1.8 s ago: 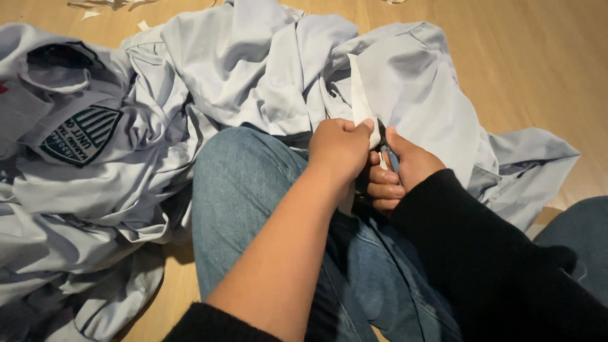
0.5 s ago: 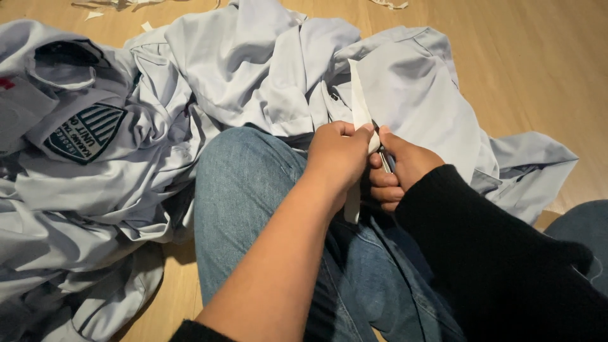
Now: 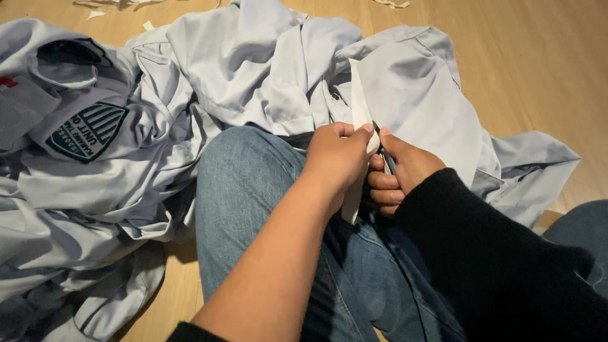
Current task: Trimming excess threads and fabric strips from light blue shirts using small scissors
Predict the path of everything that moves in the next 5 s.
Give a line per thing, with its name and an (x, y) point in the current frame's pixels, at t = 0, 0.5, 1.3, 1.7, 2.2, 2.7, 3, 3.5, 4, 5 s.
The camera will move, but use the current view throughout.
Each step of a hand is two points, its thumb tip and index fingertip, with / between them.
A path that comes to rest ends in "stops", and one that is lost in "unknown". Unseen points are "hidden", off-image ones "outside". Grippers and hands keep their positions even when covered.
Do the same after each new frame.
small thread snips: (384, 151) (384, 152) (407, 148) (416, 128) (426, 105) (430, 110) (433, 113) (416, 118) (420, 121) (399, 178)
white fabric strip: (364, 123) (365, 123) (358, 147) (399, 158) (397, 183) (387, 184) (379, 177) (377, 166) (372, 165) (366, 161)
light blue shirt: (420, 112) (420, 112) (424, 109) (413, 119) (433, 120) stops
left hand: (369, 130)/(370, 142) (373, 133)/(375, 145) (373, 96)/(352, 120) (396, 131)/(393, 138) (398, 102)/(386, 112) (395, 103)/(382, 125) (368, 123)/(371, 135) (369, 122)/(370, 129) (375, 147)/(374, 148) (366, 143)/(367, 143)
right hand: (383, 128)/(375, 164) (383, 129)/(375, 162) (411, 122)/(398, 167) (394, 96)/(422, 120) (407, 122)/(398, 139) (404, 115)/(398, 131) (410, 114)/(401, 135) (388, 124)/(398, 145) (384, 129)/(400, 147) (406, 150)/(384, 195)

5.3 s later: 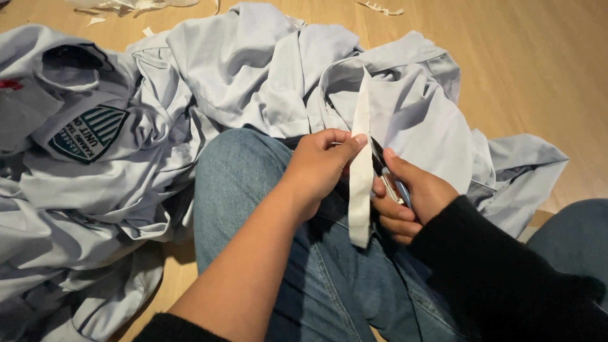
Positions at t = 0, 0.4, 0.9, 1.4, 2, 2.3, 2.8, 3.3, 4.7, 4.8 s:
small thread snips: (389, 174) (382, 171) (381, 170) (385, 169) (382, 171) (380, 171) (376, 168) (376, 166) (380, 152) (380, 150)
right hand: (389, 144)/(375, 191) (377, 129)/(372, 182) (376, 134)/(370, 186) (379, 132)/(375, 182) (375, 133)/(373, 190) (375, 134)/(376, 189) (375, 140)/(376, 192) (376, 139)/(376, 193) (380, 123)/(368, 160) (380, 120)/(369, 158)

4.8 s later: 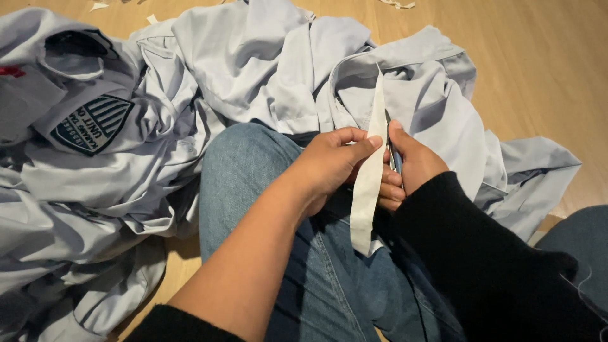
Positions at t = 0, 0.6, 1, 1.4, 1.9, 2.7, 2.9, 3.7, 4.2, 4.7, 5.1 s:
white fabric strip: (372, 164) (376, 166) (375, 169) (374, 175) (385, 174) (371, 172) (374, 173) (369, 175) (367, 178) (366, 178) (364, 174)
left hand: (382, 139)/(385, 145) (380, 144)/(383, 149) (395, 126)/(390, 140) (375, 116)/(377, 122) (371, 123)/(373, 127) (370, 129)/(376, 133) (375, 131)/(382, 134) (368, 133)/(372, 136) (370, 135)/(374, 138) (369, 134)/(375, 137) (380, 117)/(377, 124)
right hand: (395, 119)/(382, 157) (400, 120)/(387, 159) (398, 117)/(389, 155) (403, 120)/(389, 160) (387, 117)/(391, 158) (389, 124)/(382, 173) (401, 118)/(385, 155) (391, 125)/(377, 161) (383, 127)/(373, 164) (386, 120)/(374, 156) (389, 118)/(377, 155)

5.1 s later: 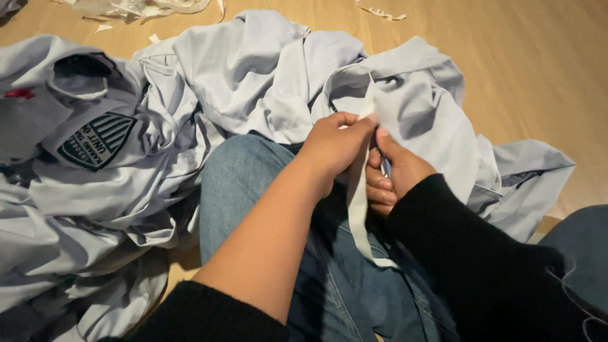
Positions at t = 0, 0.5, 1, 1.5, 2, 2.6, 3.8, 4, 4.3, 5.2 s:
small thread snips: (385, 163) (421, 98) (416, 126) (408, 126) (446, 127) (471, 113) (411, 136) (411, 147) (408, 150) (396, 140)
white fabric strip: (358, 181) (362, 206) (395, 209) (403, 217) (398, 216) (335, 201) (333, 203) (342, 206) (341, 206) (337, 200)
light blue shirt: (427, 129) (413, 134) (424, 129) (430, 132) (426, 135) (415, 138) (431, 137) (430, 131) (431, 127) (431, 124)
left hand: (372, 126)/(369, 132) (376, 149)/(378, 156) (406, 130)/(380, 144) (392, 126)/(379, 130) (372, 129)/(379, 130) (360, 128)/(368, 126) (374, 115)/(376, 120) (372, 118)/(374, 117) (369, 124)/(371, 123) (368, 129)/(371, 129)
right hand: (381, 126)/(370, 161) (386, 110)/(406, 128) (396, 142)/(398, 149) (391, 142)/(388, 144) (397, 130)/(416, 134) (417, 113)/(442, 121) (419, 98)/(384, 153) (413, 120)/(393, 165) (405, 124)/(398, 168) (393, 118)/(389, 152)

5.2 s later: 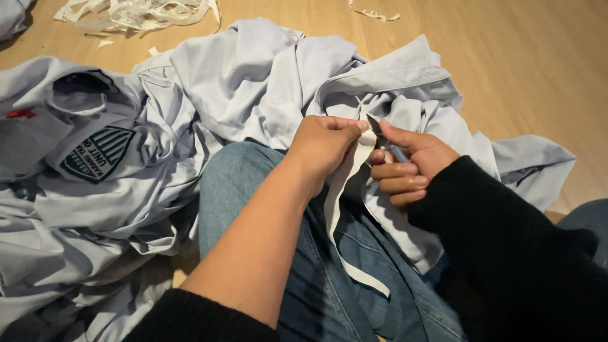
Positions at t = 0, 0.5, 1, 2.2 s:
small thread snips: (388, 143) (383, 147) (376, 154) (373, 147)
left hand: (360, 132)/(364, 132) (358, 133)/(361, 135) (354, 133)/(358, 135) (348, 137)/(354, 137)
right hand: (384, 121)/(381, 155) (380, 125)/(382, 157) (374, 128)/(373, 164) (371, 123)/(372, 162)

